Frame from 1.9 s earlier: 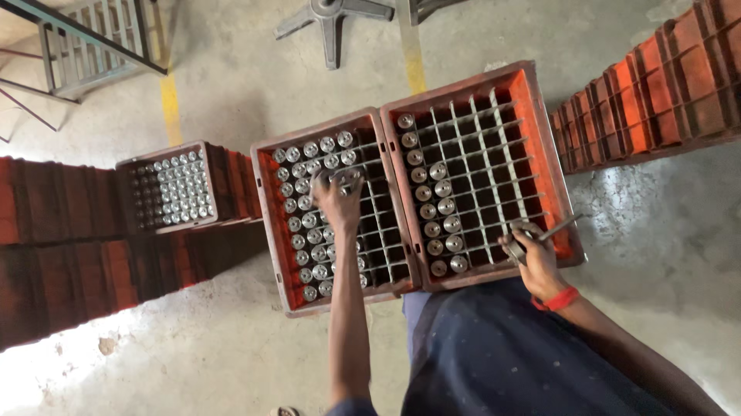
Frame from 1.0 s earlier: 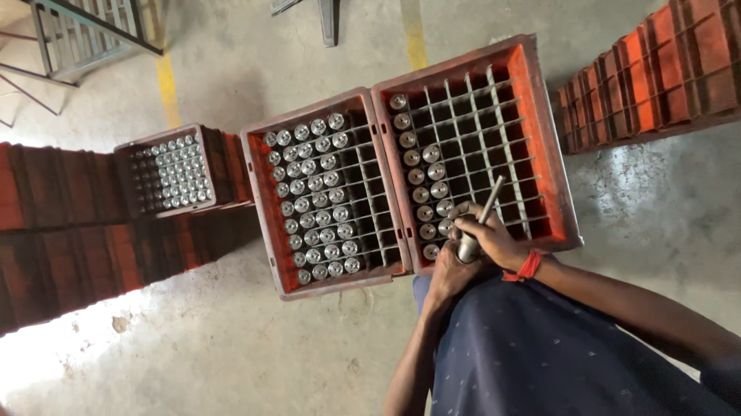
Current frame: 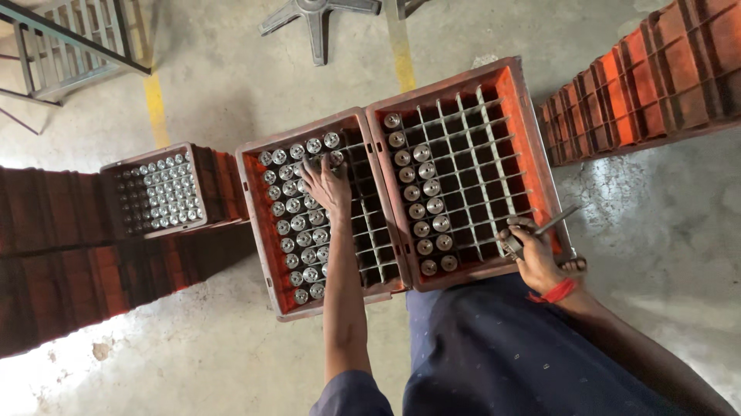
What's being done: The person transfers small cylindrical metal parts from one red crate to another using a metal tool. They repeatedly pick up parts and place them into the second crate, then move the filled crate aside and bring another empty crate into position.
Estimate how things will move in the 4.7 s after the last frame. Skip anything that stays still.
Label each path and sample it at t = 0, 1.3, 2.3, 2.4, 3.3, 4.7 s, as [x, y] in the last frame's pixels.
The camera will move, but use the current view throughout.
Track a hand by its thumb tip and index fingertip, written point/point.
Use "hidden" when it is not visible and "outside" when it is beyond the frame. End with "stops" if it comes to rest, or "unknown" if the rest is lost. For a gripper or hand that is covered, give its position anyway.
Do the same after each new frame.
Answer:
metal gauge tool with rod handle: [529, 236] [512, 205] [533, 241] [534, 241] [494, 223] [513, 230]
shiny metal cylinder: [335, 158] [458, 226] [417, 134] stops
shiny metal cylinder: [331, 140] [331, 140] [332, 141] [323, 150] [482, 252] [411, 116]
left hand: [345, 158]/[324, 148] [465, 234]/[453, 220] [342, 140]/[326, 139] [339, 144]/[322, 142] [493, 267]/[485, 254] [364, 283]/[338, 279]
right hand: [513, 228]/[511, 223] [501, 197]/[498, 190] [518, 234]/[515, 229] [521, 236]/[518, 230] [476, 221]/[471, 217] [495, 228]/[490, 223]

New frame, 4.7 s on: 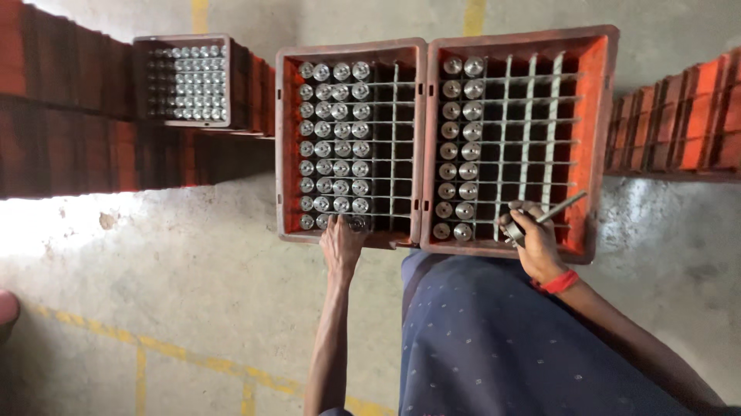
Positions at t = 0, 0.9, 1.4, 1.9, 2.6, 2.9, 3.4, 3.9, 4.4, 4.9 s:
metal gauge tool with rod handle: [533, 222] [528, 226] [547, 220] [531, 223] [528, 226] [544, 213] [577, 214] [552, 226] [518, 224] [501, 217]
shiny metal cylinder: [359, 223] [505, 245] [482, 232] stops
shiny metal cylinder: [360, 205] [360, 205] [360, 205] [357, 207] [413, 202] [514, 238] [513, 241] [487, 212] stops
shiny metal cylinder: [360, 186] [360, 186] [360, 186] [360, 186] [360, 186] [360, 186] [360, 186] [360, 186] [359, 190] [437, 225]
left hand: [367, 230]/[343, 218] [511, 258]/[502, 245] [469, 250]/[477, 234] [360, 215]/[341, 199] [428, 197]/[421, 204] [510, 246]/[497, 224] [512, 257]/[494, 234] [449, 235]/[456, 219] [371, 195]/[356, 186] [446, 232]/[443, 224]
right hand: [515, 214]/[512, 208] [506, 215]/[502, 211] [533, 208]/[532, 201] [515, 212]/[514, 208] [507, 215]/[505, 209] [526, 202]/[524, 198] [556, 205]/[553, 196] [538, 215]/[538, 209] [502, 214]/[501, 210] [482, 206]/[479, 201]

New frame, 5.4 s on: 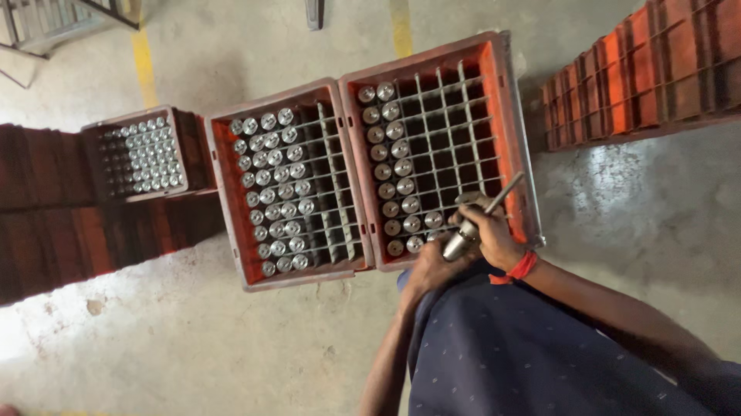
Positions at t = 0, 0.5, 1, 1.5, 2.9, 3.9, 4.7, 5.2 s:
metal gauge tool with rod handle: [483, 215] [512, 211] [484, 214] [457, 211] [490, 216] [467, 223] [515, 216] [495, 225]
shiny metal cylinder: [456, 246] [431, 200] stops
shiny metal cylinder: [306, 206] [306, 206] [306, 208] [407, 234] [428, 181] stops
shiny metal cylinder: [302, 187] [302, 187] [302, 187] [302, 187] [305, 187] [448, 245] [422, 163] [422, 163]
shiny metal cylinder: [298, 170] [298, 170] [298, 170] [298, 170] [298, 170] [298, 170] [298, 170] [287, 180]
left hand: [471, 256]/[457, 237] [400, 226]/[406, 209] [324, 212]/[305, 204] [422, 237]/[413, 224] [321, 186]/[300, 176] [463, 257]/[454, 244] [349, 183]/[352, 172] [305, 182]/[285, 173]
right hand: [465, 206]/[462, 201] [491, 214]/[489, 201] [469, 206]/[466, 203] [437, 203]/[433, 199] [476, 207]/[474, 202] [444, 218]/[439, 214] [502, 205]/[499, 199] [475, 225]/[472, 215]

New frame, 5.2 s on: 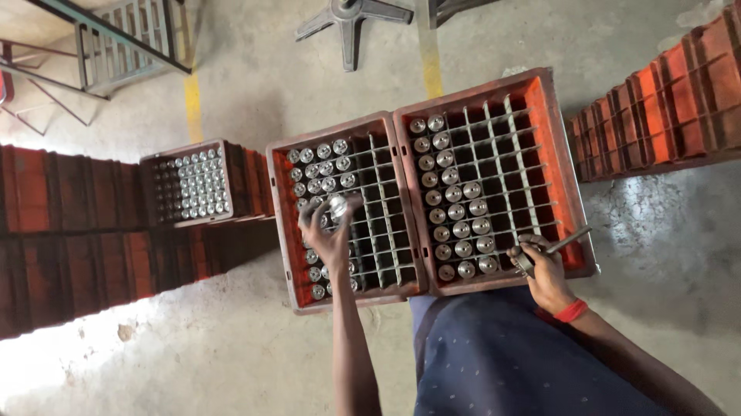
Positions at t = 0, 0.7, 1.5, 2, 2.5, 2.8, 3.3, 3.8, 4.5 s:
metal gauge tool with rod handle: [541, 253] [515, 249] [561, 231] [548, 246] [512, 240] [513, 244] [569, 213] [563, 245] [540, 252]
shiny metal cylinder: [339, 206] [494, 269] [469, 171] stops
shiny metal cylinder: [347, 180] [347, 180] [347, 180] [347, 181] [429, 241] [492, 268] [463, 183] [464, 154] [464, 154]
shiny metal cylinder: [343, 163] [343, 163] [343, 163] [343, 163] [343, 163] [343, 163] [343, 163] [343, 163] [365, 213]
left hand: [353, 208]/[333, 200] [503, 278]/[494, 266] [441, 190]/[442, 179] [360, 180]/[343, 173] [446, 243]/[444, 238] [505, 282]/[494, 268] [464, 194]/[446, 168] [375, 173]/[367, 159] [358, 201]/[355, 198]
right hand: [519, 252]/[515, 243] [493, 238]/[489, 235] [545, 220]/[541, 215] [532, 238]/[530, 232] [491, 234]/[489, 229] [490, 238]/[486, 235] [552, 200]/[550, 194] [545, 233]/[544, 228] [524, 244]/[520, 238]

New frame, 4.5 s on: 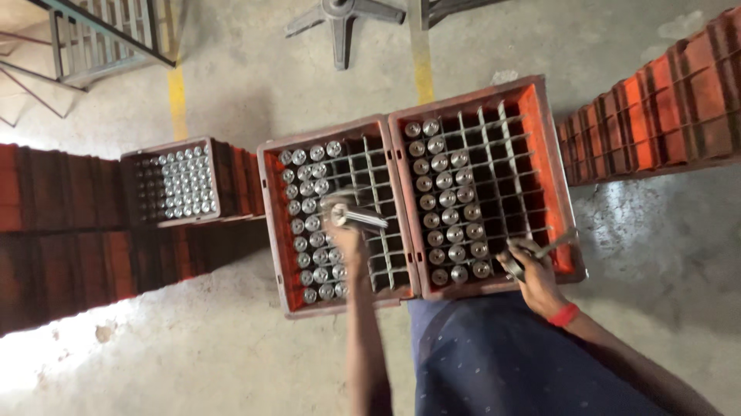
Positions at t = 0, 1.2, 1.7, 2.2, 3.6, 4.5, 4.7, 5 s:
metal gauge tool with rod handle: [529, 257] [554, 232] [564, 264] [530, 258] [541, 245] [520, 256] [495, 249] [515, 253]
shiny metal cylinder: [359, 217] [449, 141] [455, 141] stops
shiny metal cylinder: [333, 148] [333, 148] [333, 149] [364, 203] [452, 123] stops
shiny metal cylinder: [342, 290] [342, 290] [342, 290] [342, 290] [342, 290] [326, 298] [437, 269] [492, 275]
left hand: [352, 205]/[348, 201] [448, 151]/[454, 132] [342, 154]/[321, 140] [381, 198]/[369, 195] [438, 192]/[433, 187] [349, 292]/[336, 284] [450, 270]/[438, 258] [502, 284]/[494, 269]
right hand: [514, 248]/[511, 242] [538, 216]/[535, 211] [544, 259]/[541, 248] [515, 250]/[513, 244] [526, 236]/[524, 230] [502, 250]/[498, 247] [478, 242]/[474, 237] [494, 244]/[491, 239]

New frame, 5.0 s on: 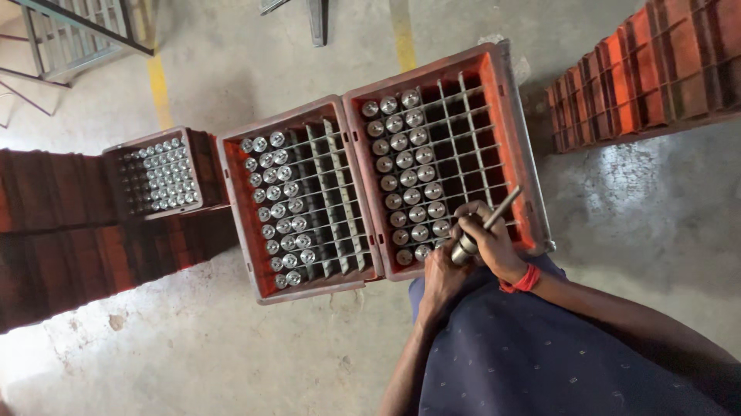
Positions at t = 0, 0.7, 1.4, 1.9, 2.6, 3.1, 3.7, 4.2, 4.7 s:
metal gauge tool with rod handle: [482, 229] [517, 215] [498, 230] [471, 224] [524, 207] [504, 221] [471, 229] [484, 225] [525, 208]
shiny metal cylinder: [307, 257] [307, 257] [291, 271] [453, 252] [461, 224] stops
shiny metal cylinder: [303, 240] [303, 240] [303, 240] [303, 240] [303, 240] [304, 243] [381, 243] [469, 251] [458, 205]
left hand: [473, 259]/[465, 245] [439, 260]/[440, 251] [294, 282]/[278, 263] [462, 261]/[455, 247] [453, 246]/[459, 225] [315, 242]/[297, 235] [404, 235]/[401, 246] [484, 261]/[474, 245] [444, 233]/[448, 215]
right hand: [461, 220]/[458, 215] [505, 208]/[503, 203] [480, 223]/[476, 219] [452, 218]/[450, 214] [510, 198]/[508, 192] [489, 214]/[486, 208] [453, 223]/[450, 219] [464, 220]/[461, 216] [509, 197]/[507, 193]

